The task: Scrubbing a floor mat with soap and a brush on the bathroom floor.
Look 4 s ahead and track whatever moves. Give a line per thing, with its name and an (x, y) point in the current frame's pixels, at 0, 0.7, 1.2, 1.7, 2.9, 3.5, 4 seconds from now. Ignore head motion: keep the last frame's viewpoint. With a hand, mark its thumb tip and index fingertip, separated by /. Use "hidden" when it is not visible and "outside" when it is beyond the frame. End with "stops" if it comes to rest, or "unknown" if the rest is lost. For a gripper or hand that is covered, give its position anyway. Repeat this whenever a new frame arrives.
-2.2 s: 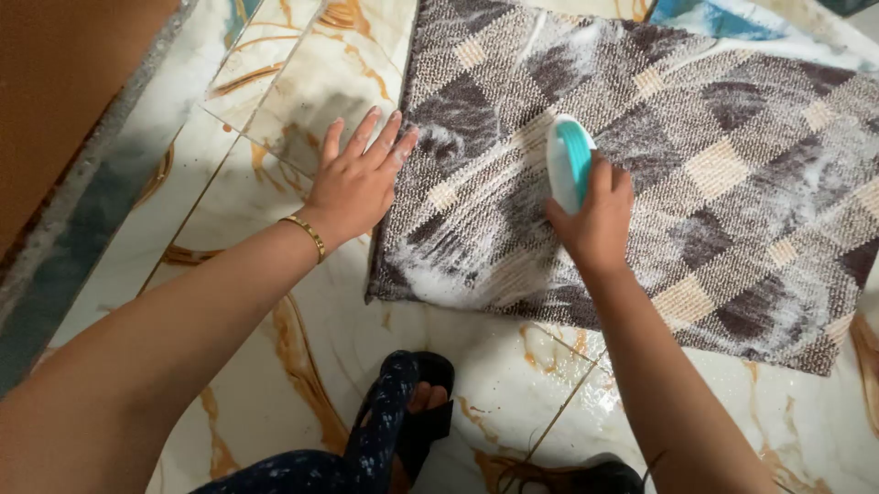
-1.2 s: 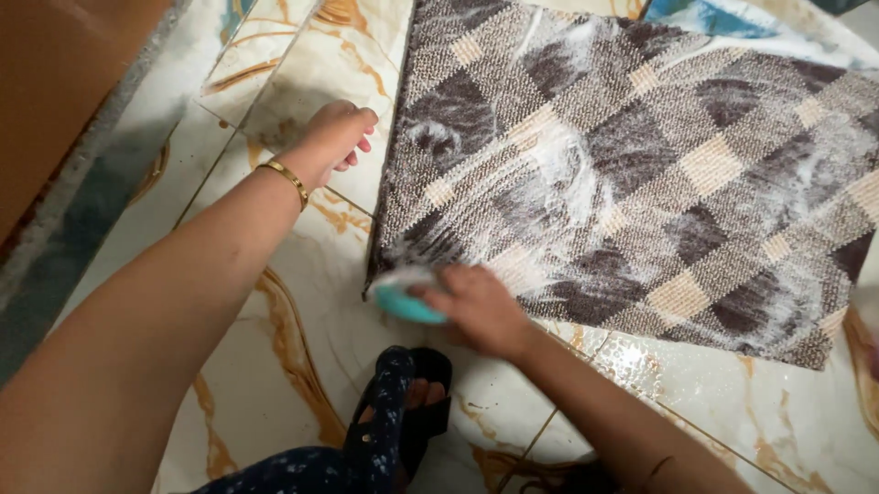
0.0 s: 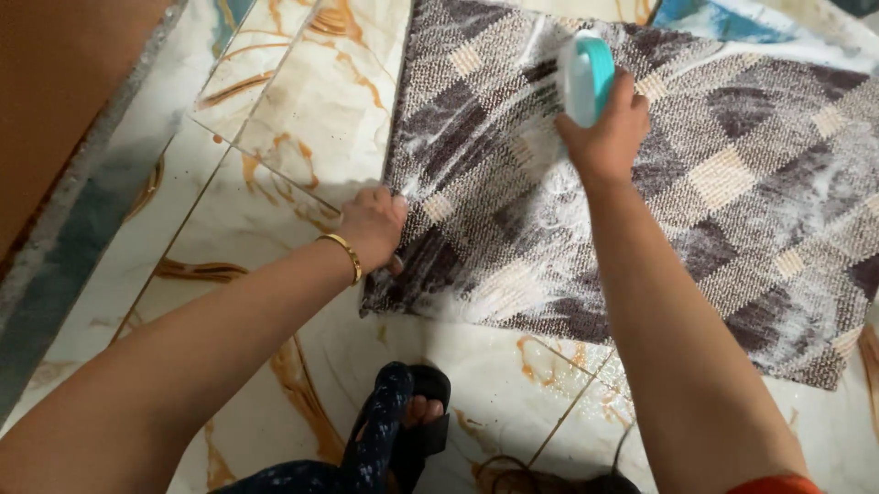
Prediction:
teal and white scrub brush: (586, 80) (496, 117) (521, 139) (566, 208) (758, 293) outside outside
brown plaid mat with blue backing: (632, 185) (626, 182) (628, 183) (624, 196) (660, 223) (800, 354) (622, 236)
left hand: (398, 228)/(391, 208) (385, 239)/(384, 211) (385, 273)/(378, 215) (387, 225)/(373, 217) (413, 266)/(374, 219) (528, 263)/(519, 226) outside/(872, 340)
right hand: (554, 122)/(608, 67) (502, 150)/(512, 103) (529, 163)/(538, 150) (582, 224)/(578, 239) (712, 313)/(779, 311) outside outside

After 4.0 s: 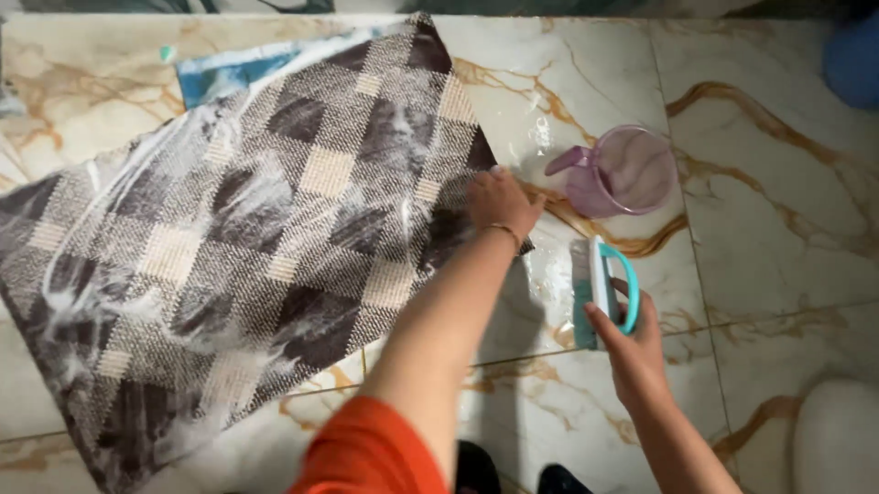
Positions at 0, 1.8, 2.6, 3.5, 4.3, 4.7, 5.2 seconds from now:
teal and white scrub brush: (603, 288) outside (432, 346) (409, 316) (474, 263) (421, 201) (485, 239)
brown plaid mat with blue backing: (261, 240) (344, 101) (389, 83) (331, 181) (272, 196) (262, 185) (259, 192)
left hand: (541, 197)/(498, 178) outside outside outside (130, 319)/(64, 288) (102, 306)/(68, 298) (386, 287)/(383, 244)
right hand: (589, 311)/(611, 284) outside/(266, 439) (445, 348)/(429, 323) (430, 356)/(412, 298) (493, 297)/(471, 240) (422, 240)/(441, 183) (473, 272)/(506, 224)

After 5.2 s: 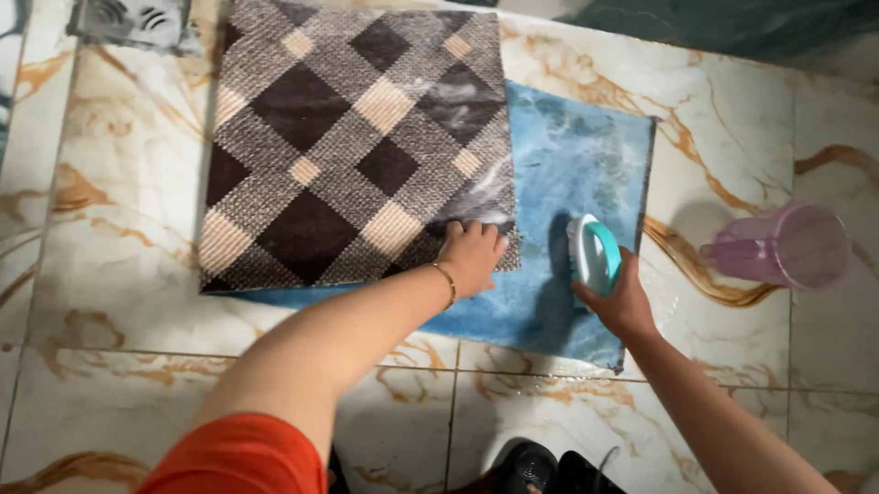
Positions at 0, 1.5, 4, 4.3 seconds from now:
teal and white scrub brush: (593, 258) (680, 300) (617, 285) (617, 285)
brown plaid mat with blue backing: (398, 172) (501, 257) stops
left hand: (489, 284)/(495, 243) (490, 305)/(481, 307) (298, 257)/(286, 239) (270, 282)/(257, 262)
right hand: (575, 287)/(618, 247) (655, 315)/(697, 290) unknown

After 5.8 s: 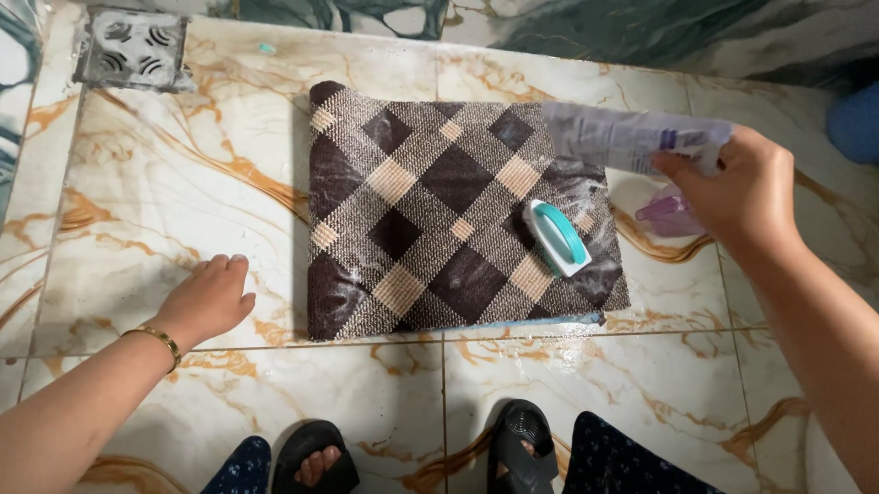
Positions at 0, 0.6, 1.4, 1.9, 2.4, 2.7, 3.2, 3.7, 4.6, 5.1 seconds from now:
teal and white scrub brush: (556, 236) (556, 236) (556, 236) (556, 236) (556, 236) (556, 236) (556, 236) (556, 236) (556, 236) (501, 160)
brown plaid mat with blue backing: (460, 217) (460, 217) (460, 217) (460, 217) (460, 217) (460, 217) (460, 217) (460, 217) (460, 217) (402, 184)
translucent purple plastic mug: (670, 213) (670, 213) (670, 213) (670, 213) (670, 213) (670, 213) (626, 161) (543, 111) (658, 213) (656, 201)
white detergent packet: (639, 140) (699, 151) outside outside outside hidden hidden hidden hidden hidden
right hand: (662, 155)/(675, 146) (704, 190)/(723, 174) outside outside outside (684, 243)/(650, 256) (649, 191)/(644, 203) (570, 162)/(591, 175) (623, 231)/(625, 235) (501, 201)/(517, 148)

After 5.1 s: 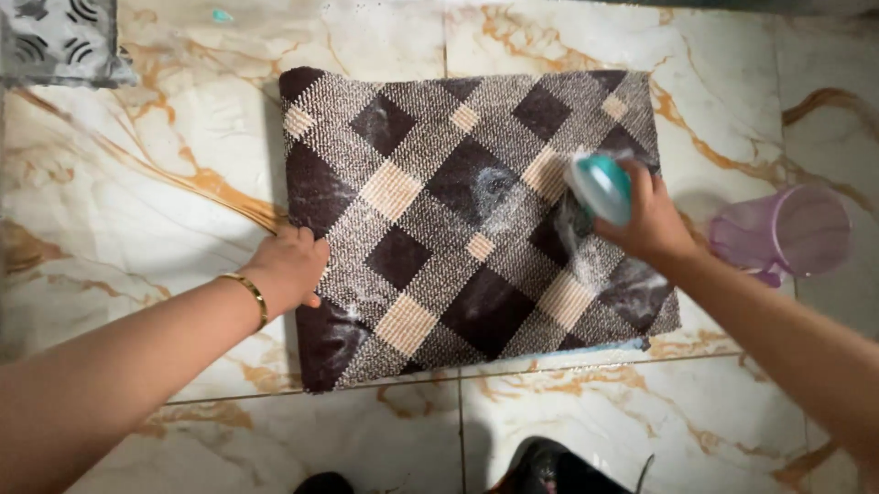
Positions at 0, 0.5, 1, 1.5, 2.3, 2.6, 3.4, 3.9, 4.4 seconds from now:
teal and white scrub brush: (600, 189) (587, 200) (584, 192) (582, 170) (393, 223) (603, 111) (348, 210) (402, 252) (406, 299)
brown plaid mat with blue backing: (474, 222) (474, 212) (468, 212) (471, 214) (472, 209) (465, 210) (470, 208) (473, 204) (461, 200)
left hand: (318, 309)/(311, 253) (328, 293)/(321, 248) (331, 284)/(320, 251) (333, 309)/(321, 252) (333, 315)/(322, 258) (335, 316)/(322, 260) (332, 321)/(321, 260) (333, 306)/(324, 258) (336, 310)/(322, 259)
right hand: (591, 232)/(619, 165) (558, 226)/(608, 184) (548, 200)/(582, 187) (544, 176)/(579, 164) (420, 209)/(424, 177) (554, 118)/(590, 104) (362, 220)/(367, 170) (414, 263)/(426, 220) (420, 324)/(431, 297)

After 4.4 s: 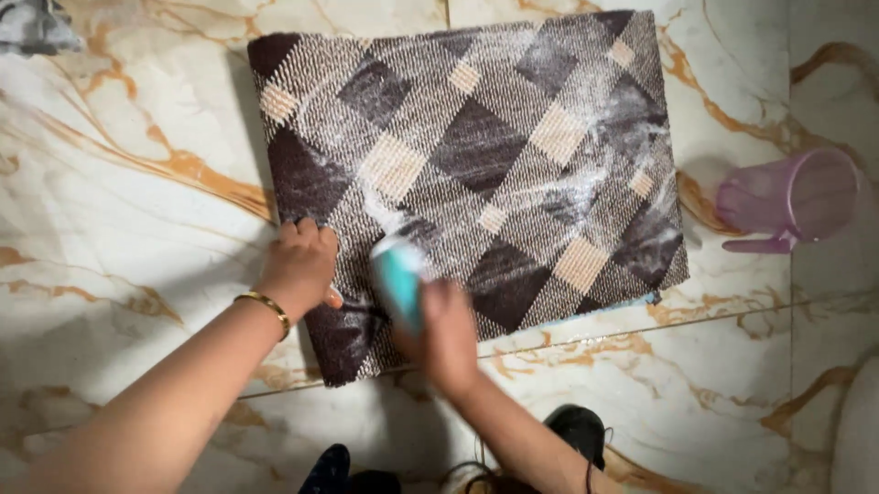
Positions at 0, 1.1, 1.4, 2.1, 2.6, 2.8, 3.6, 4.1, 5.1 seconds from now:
teal and white scrub brush: (401, 280) (520, 290) (697, 253) (475, 257) (384, 294) (433, 242) (343, 263) (299, 163) (294, 72)
left hand: (338, 304)/(319, 251) (346, 323)/(324, 270) (349, 323)/(328, 268) (310, 330)/(265, 286) (270, 325)/(235, 297) (267, 328)/(234, 301) (317, 358)/(314, 322) (319, 394)/(331, 337) (321, 408)/(336, 341)
right hand: (428, 316)/(440, 289) (526, 331)/(556, 292) (641, 269)/(684, 255) (464, 291)/(489, 273) (396, 323)/(409, 284) (433, 283)/(445, 262) (358, 291)/(363, 239) (312, 209)/(317, 150) (290, 128)/(312, 66)

